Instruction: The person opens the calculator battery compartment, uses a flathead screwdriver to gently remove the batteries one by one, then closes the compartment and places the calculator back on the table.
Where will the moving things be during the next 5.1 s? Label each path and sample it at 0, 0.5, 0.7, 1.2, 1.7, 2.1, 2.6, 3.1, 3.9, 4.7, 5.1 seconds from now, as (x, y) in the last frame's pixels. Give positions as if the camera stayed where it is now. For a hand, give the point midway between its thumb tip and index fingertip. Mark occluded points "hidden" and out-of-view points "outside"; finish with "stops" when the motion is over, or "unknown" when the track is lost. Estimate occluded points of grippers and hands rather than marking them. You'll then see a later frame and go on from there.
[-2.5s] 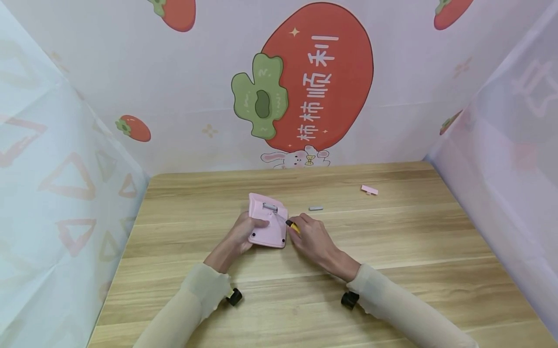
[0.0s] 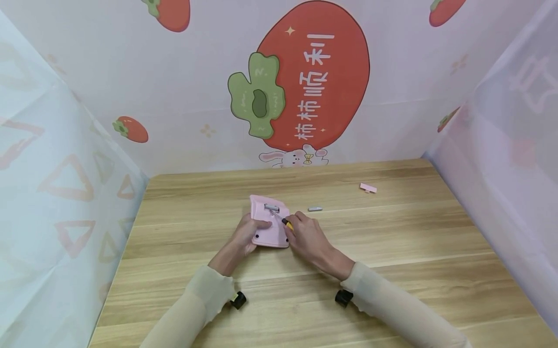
small gray battery: (272, 207) (273, 207) (273, 206) (272, 205) (272, 206) (272, 205) (271, 205) (271, 205) (270, 206) (350, 220) (350, 220)

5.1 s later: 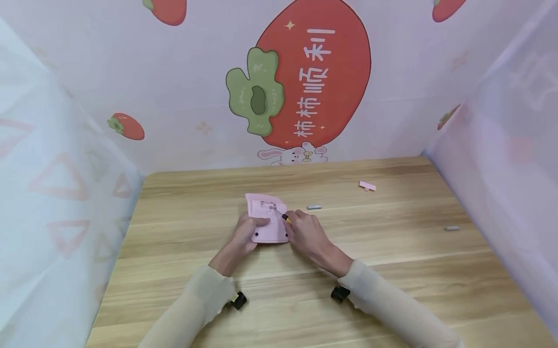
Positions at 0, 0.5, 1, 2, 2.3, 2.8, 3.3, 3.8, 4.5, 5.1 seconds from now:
yellow-handled screwdriver: (286, 217) (289, 217) (293, 216) (331, 203) (339, 202) (342, 205) (340, 207) (341, 208) (343, 212) (343, 212)
right hand: (280, 219) (283, 218) (288, 217) (326, 204) (335, 203) (337, 205) (336, 207) (338, 208) (342, 198) (360, 187)

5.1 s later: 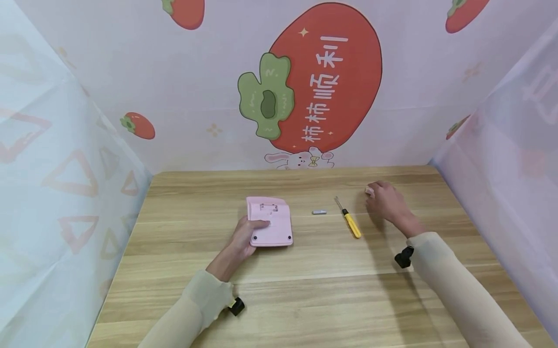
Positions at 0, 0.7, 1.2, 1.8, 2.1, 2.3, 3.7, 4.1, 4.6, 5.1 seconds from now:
pink calculator: (269, 221) (270, 222) (270, 221) (270, 221) (272, 221) (272, 221) (276, 223) stops
pink battery cover: (370, 191) (369, 191) (369, 192) (369, 191) (372, 188) (371, 186) (322, 185) (308, 191) (289, 203) (278, 208)
right hand: (366, 193) (367, 194) (368, 194) (370, 194) (372, 194) (371, 191) (321, 191) (307, 197) (289, 208) (278, 212)

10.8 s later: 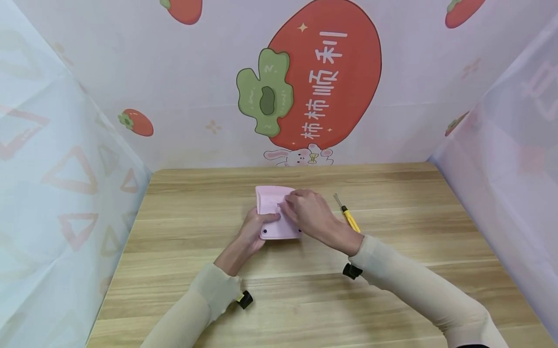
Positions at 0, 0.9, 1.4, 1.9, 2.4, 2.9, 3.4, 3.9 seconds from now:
pink calculator: (278, 214) (281, 208) (286, 205) (287, 204) (284, 203) (286, 203) (285, 207) (282, 215)
left hand: (274, 210) (284, 211) (292, 209) (279, 195) (266, 191) (262, 192) (258, 198) (258, 205)
right hand: (279, 203) (278, 205) (280, 201) (284, 193) (288, 187) (295, 185) (296, 189) (295, 197)

